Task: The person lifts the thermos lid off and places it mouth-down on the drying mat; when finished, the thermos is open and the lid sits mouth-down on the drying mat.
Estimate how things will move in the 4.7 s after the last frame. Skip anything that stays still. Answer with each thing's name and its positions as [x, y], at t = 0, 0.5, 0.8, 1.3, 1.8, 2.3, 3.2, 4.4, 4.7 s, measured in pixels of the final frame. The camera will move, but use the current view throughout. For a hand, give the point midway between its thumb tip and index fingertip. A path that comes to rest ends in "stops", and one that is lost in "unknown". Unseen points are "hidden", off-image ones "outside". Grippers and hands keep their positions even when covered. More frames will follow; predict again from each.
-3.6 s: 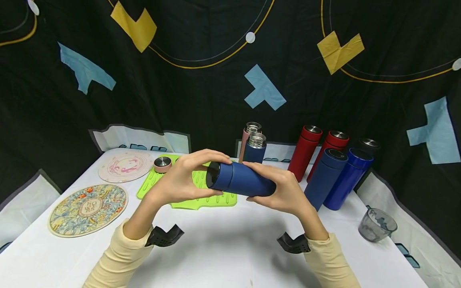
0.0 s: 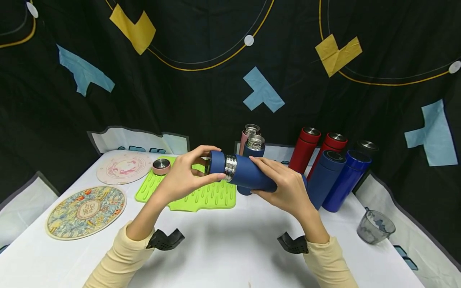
navy thermos body: hidden [263, 169] [258, 168] [252, 171] [251, 176] stops
navy thermos lid: [215, 163] [197, 150] [201, 151] [207, 159] [207, 166] stops
left hand: [215, 163] [198, 150] [200, 152] [205, 161] [204, 165] [193, 180] [160, 201] stops
right hand: [247, 176] [254, 170] [257, 173] [250, 177] [250, 177] [247, 179] [253, 189] [327, 159] [325, 158]

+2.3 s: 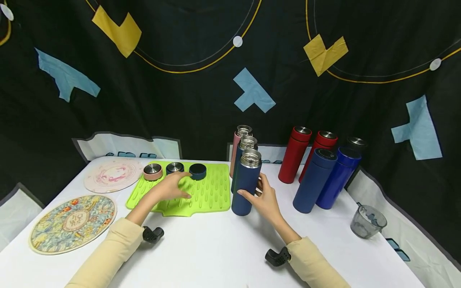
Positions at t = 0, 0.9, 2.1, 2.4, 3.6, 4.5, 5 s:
navy thermos body: [313, 185] [313, 185] [313, 185] [312, 186] [310, 179] [259, 198] [255, 202]
navy thermos lid: [325, 158] [325, 158] [325, 158] [325, 158] [321, 148] [226, 186] [228, 198]
left hand: [186, 184] [152, 208] [152, 207] [152, 207] [197, 189] [227, 187] [230, 199]
right hand: [241, 181] [247, 190] [318, 158] [316, 157] [303, 161] [231, 193] [233, 201]

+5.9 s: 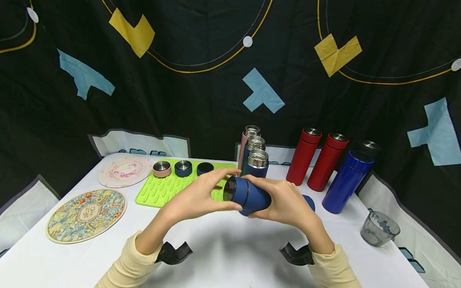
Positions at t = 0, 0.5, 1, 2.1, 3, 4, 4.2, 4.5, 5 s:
navy thermos body: [265, 198] [266, 197] [265, 197] [299, 180] [285, 160] [274, 158] stops
navy thermos lid: [235, 190] [236, 189] [238, 191] [214, 169] [226, 168] [228, 172] stops
left hand: [235, 191] [237, 190] [238, 193] [214, 169] [222, 169] [225, 170] [224, 172] [216, 184] [183, 197]
right hand: [241, 197] [243, 196] [245, 196] [281, 166] [280, 146] [269, 144] [270, 147] [271, 155] [289, 156]

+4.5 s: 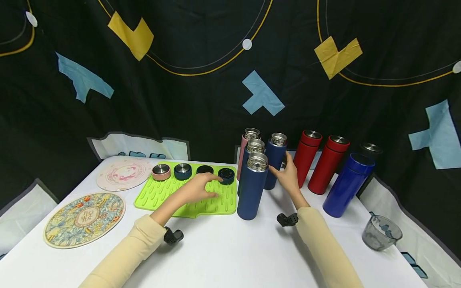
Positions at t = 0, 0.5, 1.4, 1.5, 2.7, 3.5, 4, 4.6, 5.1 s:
red thermos body: [305, 161] [305, 161] [299, 163] [299, 164] [253, 238] [252, 238] [251, 223] [259, 216] [258, 209]
red thermos lid with steel top: [311, 138] [311, 138] [311, 138] [310, 139] [229, 201] [215, 208] [223, 204] [228, 201] [227, 193]
left hand: [215, 187] [182, 201] [168, 207] unknown
right hand: [270, 157] [289, 159] [298, 159] [297, 160] [250, 219] [233, 214] [244, 208] [249, 205] [250, 200]

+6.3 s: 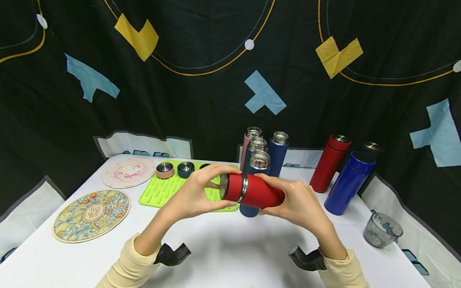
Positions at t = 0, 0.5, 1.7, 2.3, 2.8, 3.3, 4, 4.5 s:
red thermos body: [264, 194] [266, 184] [290, 167] [279, 170] [275, 171] [278, 172] [281, 162] [281, 162]
red thermos lid with steel top: [231, 187] [212, 171] [159, 182] [157, 186] stops
left hand: [231, 188] [212, 172] [159, 183] [157, 185] [174, 184] [184, 201] [184, 205] [183, 206]
right hand: [252, 193] [260, 186] [287, 160] [277, 162] [273, 163] [273, 167] [345, 173] [347, 176]

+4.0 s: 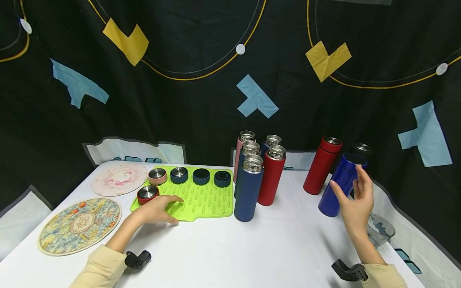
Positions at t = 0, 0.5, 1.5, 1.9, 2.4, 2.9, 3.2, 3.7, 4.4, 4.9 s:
glossy blue thermos body: [337, 188] [338, 189] [316, 191] [278, 199] [258, 204] [259, 203] [260, 198] [260, 198] [264, 193] [264, 194]
glossy blue thermos lid: [354, 162] [353, 164] [317, 152] [259, 170] [223, 202] [224, 201] [224, 194] [225, 197] [225, 190] [226, 192]
left hand: [177, 212] [176, 212] [201, 196] [216, 184] [225, 202] [225, 202] [225, 192] [226, 197] [225, 184] [227, 191]
right hand: [337, 175] [339, 177] [312, 176] [268, 189] [242, 204] [242, 203] [243, 199] [245, 199] stops

